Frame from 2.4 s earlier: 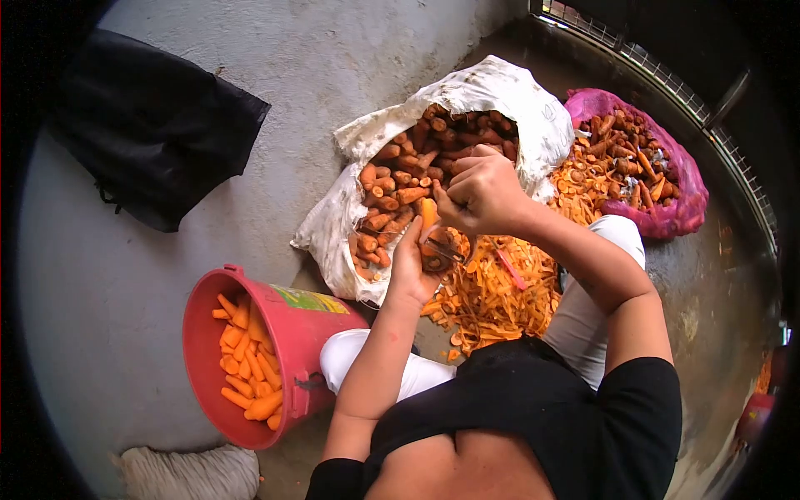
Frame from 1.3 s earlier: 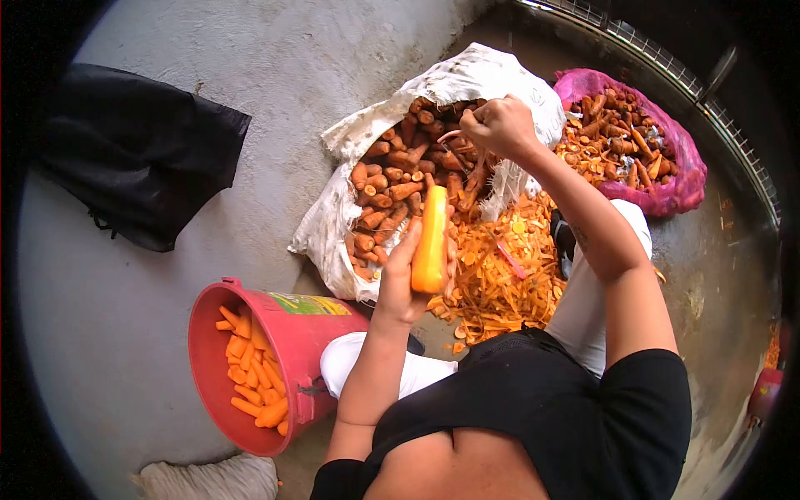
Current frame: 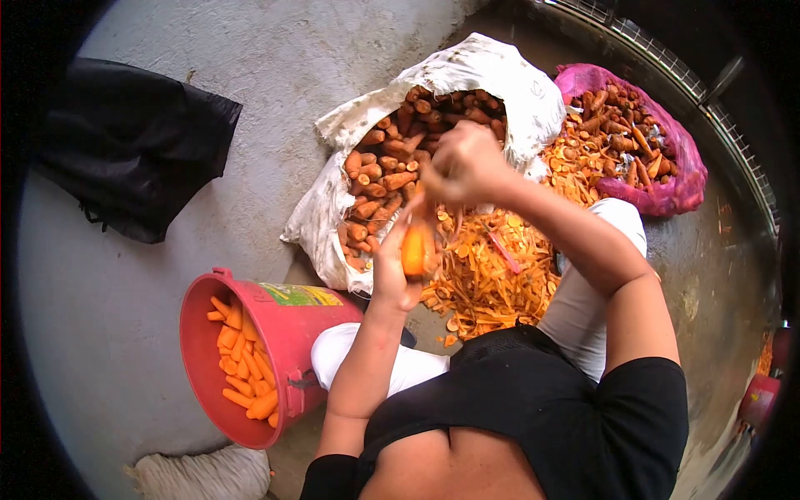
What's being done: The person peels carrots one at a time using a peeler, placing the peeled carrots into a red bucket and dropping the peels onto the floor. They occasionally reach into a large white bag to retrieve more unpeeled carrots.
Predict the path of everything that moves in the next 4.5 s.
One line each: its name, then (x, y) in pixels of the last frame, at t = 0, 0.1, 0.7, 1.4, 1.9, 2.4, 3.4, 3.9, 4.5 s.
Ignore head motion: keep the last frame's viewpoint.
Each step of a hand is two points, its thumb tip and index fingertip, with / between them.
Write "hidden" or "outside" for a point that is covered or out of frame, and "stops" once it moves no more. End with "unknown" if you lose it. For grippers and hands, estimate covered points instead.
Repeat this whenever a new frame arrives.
large orange carrot: (416, 242) (428, 243) (412, 213) (416, 230) (421, 245) (414, 231) (425, 243) (423, 234) (417, 240)
pale pink Y-peeler: (438, 206) (450, 176) (446, 163) (437, 230) (438, 218) (447, 152) (440, 201) (458, 135) (433, 237)
left hand: (400, 215)/(428, 212) (408, 220)/(437, 219) (423, 221)/(403, 197) (403, 214)/(420, 210) (403, 222)/(427, 220) (394, 211)/(425, 206) (406, 224)/(428, 226) (404, 218)/(436, 217) (400, 216)/(426, 215)
right hand: (431, 165)/(452, 179) (441, 138)/(458, 152) (442, 130)/(460, 144) (426, 194)/(451, 202) (429, 177)/(453, 189) (443, 123)/(449, 139) (428, 165)/(449, 178) (460, 110)/(469, 130) (423, 204)/(449, 210)

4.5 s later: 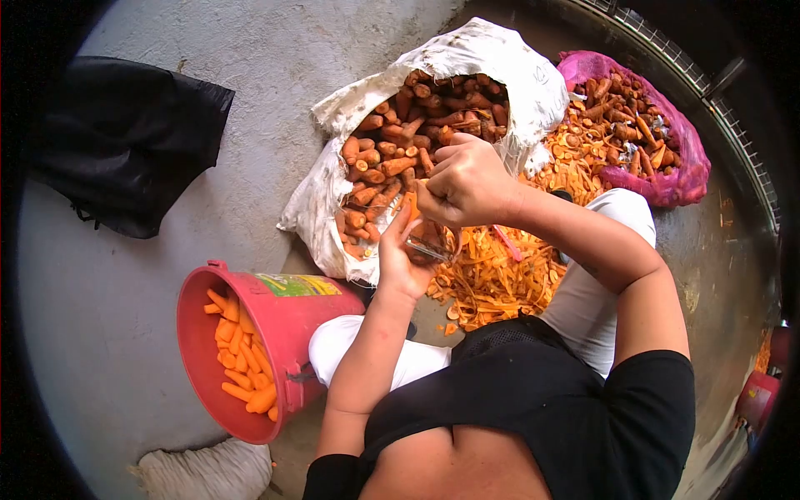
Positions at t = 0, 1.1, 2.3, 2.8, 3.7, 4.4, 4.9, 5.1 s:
large orange carrot: (419, 229) (418, 219) (426, 225) (420, 223) (428, 226) (443, 232) (422, 225) (426, 226)
pale pink Y-peeler: (436, 226) (441, 201) (456, 145) (441, 231) (449, 162) (468, 135) (441, 228) (442, 232)
left hand: (400, 204)/(428, 202) (398, 205)/(421, 197) (409, 205)/(443, 200) (405, 205)/(427, 198) (409, 208)/(437, 207) (424, 214)/(461, 208) (409, 212)/(427, 204) (414, 215)/(432, 207)
right hand: (426, 190)/(453, 197) (431, 160)/(447, 172) (455, 112)/(467, 133) (432, 189)/(465, 202) (448, 128)/(463, 154) (464, 105)/(481, 123) (431, 191)/(456, 202) (433, 194)/(464, 203)

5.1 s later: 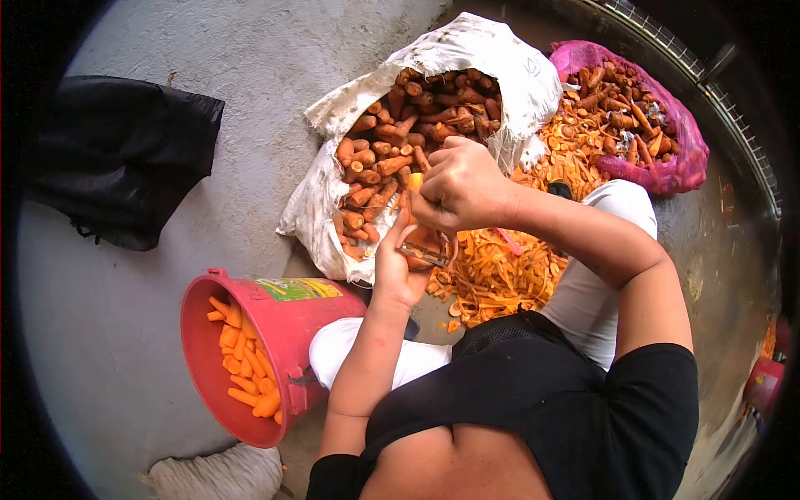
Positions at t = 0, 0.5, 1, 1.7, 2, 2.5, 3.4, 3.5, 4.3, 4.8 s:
pale pink Y-peeler: (432, 231) (470, 112) (434, 231) (456, 123) (429, 228) (452, 125) (457, 120) (459, 113) (432, 228) (456, 135)
left hand: (405, 215)/(423, 207) (408, 217)/(444, 208) (401, 212)/(420, 208) (407, 213)/(441, 210) (396, 215)/(419, 206) (402, 215)/(435, 204) (397, 217)/(420, 211) (400, 214)/(421, 207) (400, 210)/(423, 204) (400, 215)/(416, 205)
right hand: (421, 194)/(453, 201) (469, 88)/(484, 109) (424, 196)/(451, 202) (455, 97)/(465, 118) (421, 194)/(447, 202) (454, 101)/(469, 122) (459, 87)/(481, 112) (462, 88)/(475, 113) (423, 193)/(453, 199) (452, 100)/(470, 130)

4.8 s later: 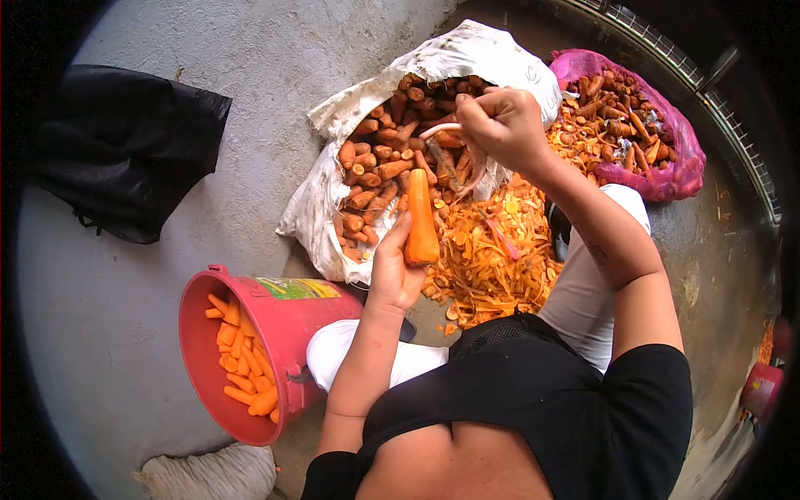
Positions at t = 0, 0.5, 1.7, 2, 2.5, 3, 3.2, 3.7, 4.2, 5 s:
large orange carrot: (421, 220) (420, 225) (424, 227) (416, 225) (419, 236) (422, 230) (416, 231) (427, 239) (401, 227) (395, 215)
pale pink Y-peeler: (459, 137) (439, 221) (448, 163) (437, 225) (429, 232) (454, 132) (433, 210) (459, 124) (464, 166) (497, 241)
left hand: (402, 214)/(418, 205) (399, 203)/(421, 192) (406, 215)/(427, 207) (395, 210)/(416, 201) (401, 216)/(420, 208) (403, 218)/(427, 214) (398, 213)/(421, 208) (409, 223)/(436, 221) (395, 212)/(401, 208) (382, 197)/(387, 199)
right hand: (456, 104)/(472, 133) (428, 188)/(454, 195) (440, 132)/(458, 157) (425, 190)/(449, 197) (420, 197)/(448, 205) (449, 101)/(459, 118) (423, 171)/(443, 185) (459, 111)/(478, 127) (458, 171)/(477, 174) (501, 252)/(511, 253)

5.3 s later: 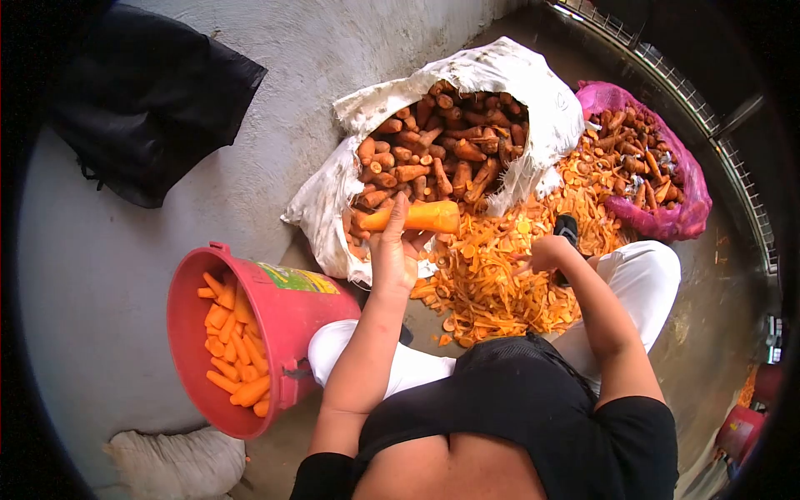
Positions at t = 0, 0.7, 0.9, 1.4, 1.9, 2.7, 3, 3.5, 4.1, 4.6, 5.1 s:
large orange carrot: (412, 216) (429, 212) (422, 221) (400, 223) (399, 221) (396, 217) (398, 222) (408, 237) (407, 255) (415, 260) (411, 293)
pale pink Y-peeler: (525, 262) (487, 172) (481, 175) (475, 201) (465, 245) (454, 239) (454, 246) (461, 250) (457, 264) (460, 274) (512, 244)
pink-handled knife: (502, 238) (474, 178) (455, 179) (422, 194) (419, 242) (406, 238) (402, 250) (418, 260) (417, 277) (428, 283) (501, 251)
left hand: (399, 201)/(404, 200) (377, 207)/(420, 187) (386, 219)/(421, 204) (413, 232)/(396, 218) (395, 237)/(386, 226) (380, 235)/(379, 225) (380, 239)/(381, 230) (397, 257)/(395, 248) (414, 278)/(407, 266) (424, 283)/(417, 269) (436, 315)/(428, 307)
right hand: (534, 273)/(541, 263) (468, 177)/(452, 189) (461, 178)/(452, 182) (452, 217)/(465, 212) (443, 246)/(442, 230) (438, 240)/(436, 225) (435, 247)/(435, 233) (443, 257)/(450, 251) (445, 271)/(454, 261) (450, 282)/(459, 274) (505, 250)/(517, 259)

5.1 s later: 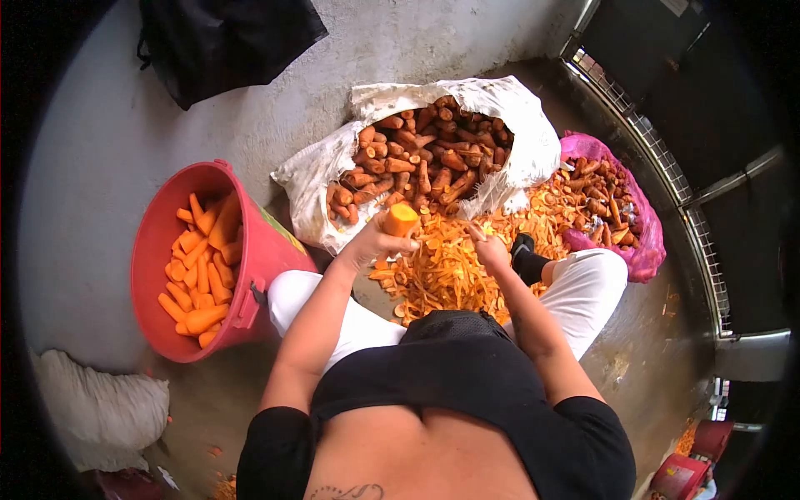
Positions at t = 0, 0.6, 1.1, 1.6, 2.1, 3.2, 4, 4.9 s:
large orange carrot: (399, 222) (387, 217) (390, 218) (388, 219) (386, 212) (385, 212) (382, 215) (386, 229)
pale pink Y-peeler: (478, 232) (461, 228) (439, 230) (430, 236) (425, 238) (423, 237) (459, 234) (430, 246)
pink-handled knife: (470, 227) (453, 218) (423, 215) (415, 225) (409, 222) (407, 223) (452, 227) (407, 231)
left hand: (415, 245)/(409, 240) (372, 222)/(374, 208) (380, 230)/(375, 209) (376, 234)/(371, 216) (379, 227)/(372, 208) (374, 224)/(372, 208) (388, 218)/(378, 205) (393, 252)/(389, 245)
right hand: (471, 235)/(479, 248) (453, 225)/(454, 238) (429, 227)/(430, 243) (419, 234)/(424, 253) (414, 235)/(420, 241) (413, 238)/(413, 239) (457, 234)/(457, 234) (422, 244)/(423, 235)

